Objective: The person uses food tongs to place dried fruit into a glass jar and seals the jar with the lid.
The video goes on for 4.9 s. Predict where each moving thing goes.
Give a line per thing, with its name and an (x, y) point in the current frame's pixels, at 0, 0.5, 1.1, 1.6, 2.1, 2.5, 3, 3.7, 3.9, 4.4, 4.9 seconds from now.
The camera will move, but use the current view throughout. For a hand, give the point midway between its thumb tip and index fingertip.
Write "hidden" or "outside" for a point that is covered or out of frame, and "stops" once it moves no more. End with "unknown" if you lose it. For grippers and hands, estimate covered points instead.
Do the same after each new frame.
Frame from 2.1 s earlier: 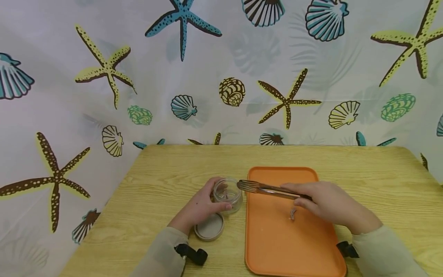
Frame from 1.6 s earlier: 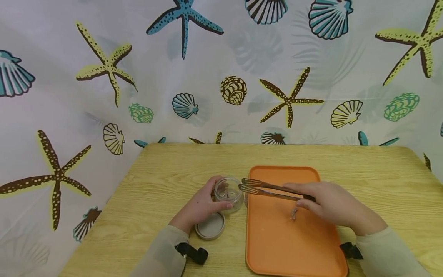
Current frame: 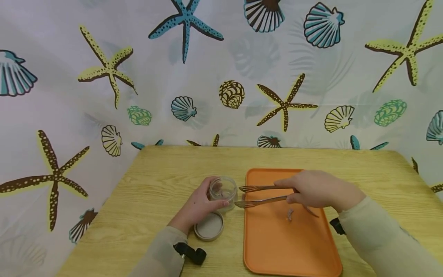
metal food tongs: (280, 193) (279, 192) (276, 192) (275, 197) (274, 194) (276, 197) (273, 205) (273, 194) (267, 188) (272, 186) (327, 210)
thin dried fruit piece: (243, 201) (243, 201) (243, 201) (243, 201) (243, 201) (243, 201) (238, 218) (235, 198) (229, 190) hidden hidden
right hand: (262, 189) (259, 188) (256, 188) (257, 192) (256, 190) (258, 194) (254, 201) (260, 192) (254, 186) (260, 185) (307, 203)

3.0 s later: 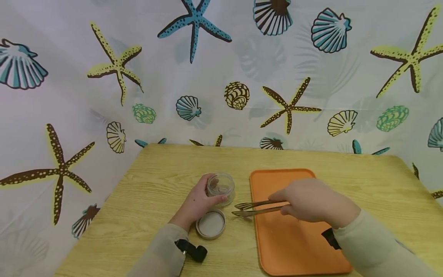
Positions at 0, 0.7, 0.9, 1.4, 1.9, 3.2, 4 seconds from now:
metal food tongs: (277, 205) (277, 194) (271, 188) (276, 186) (330, 212) (317, 227) (308, 206)
glass jar: (220, 190) (222, 191) (224, 194) (227, 196) stops
thin dried fruit piece: (246, 215) (244, 195) (239, 187) hidden hidden hidden hidden
short curled dried fruit piece: (299, 213) (299, 213) (299, 213) (299, 213) (299, 213) (285, 210) (275, 195)
left hand: (211, 179) (212, 180) (214, 182) (217, 185) stops
right hand: (258, 201) (264, 192) (258, 187) (264, 185) (310, 204) (299, 221) (292, 203)

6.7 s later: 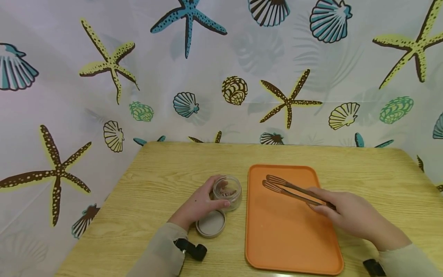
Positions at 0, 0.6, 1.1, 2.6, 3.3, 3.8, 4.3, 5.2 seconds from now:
metal food tongs: (307, 196) (324, 200) (332, 203) (346, 213) (317, 199) (268, 186) (261, 185) (331, 180)
long curved dried fruit strip: (311, 206) (311, 206) (311, 206) (314, 204) (284, 189) (231, 184) (227, 196) hidden
right hand: (289, 192) (303, 195) (310, 198) (323, 210) (298, 196) (257, 185) (248, 183) (305, 176)

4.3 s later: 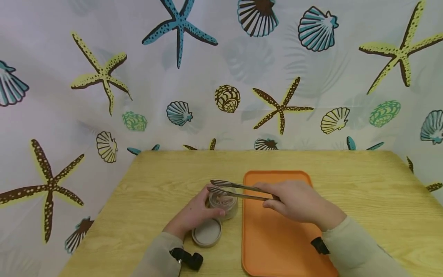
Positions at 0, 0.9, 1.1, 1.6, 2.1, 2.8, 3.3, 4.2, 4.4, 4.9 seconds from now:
metal food tongs: (255, 193) (323, 184) (334, 185) (347, 191) (358, 193) (356, 196) stops
right hand: (242, 190) (299, 181) (309, 182) (321, 182) (334, 185) (336, 192) (330, 188) (268, 194) (262, 197) (252, 204)

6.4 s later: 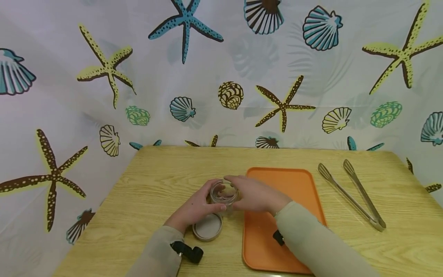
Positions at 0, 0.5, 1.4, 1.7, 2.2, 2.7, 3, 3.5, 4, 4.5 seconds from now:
glass jar: (224, 197) (225, 199) (223, 197) (225, 195) (229, 196) (230, 200) (235, 199) (235, 201) (234, 198) (234, 203)
round metal jar lid: (207, 226) (208, 227) (198, 212) (200, 204) (216, 197) (221, 199) (227, 196) (226, 198) (224, 194) (227, 194)
left hand: (213, 185) (207, 196) (190, 205) (194, 196) (212, 185) (215, 186) (221, 188) (222, 189) (216, 184) (216, 188)
right hand: (215, 185) (212, 189) (210, 190) (212, 188) (212, 192) (212, 195) (215, 196) (215, 195) (215, 195) (220, 197)

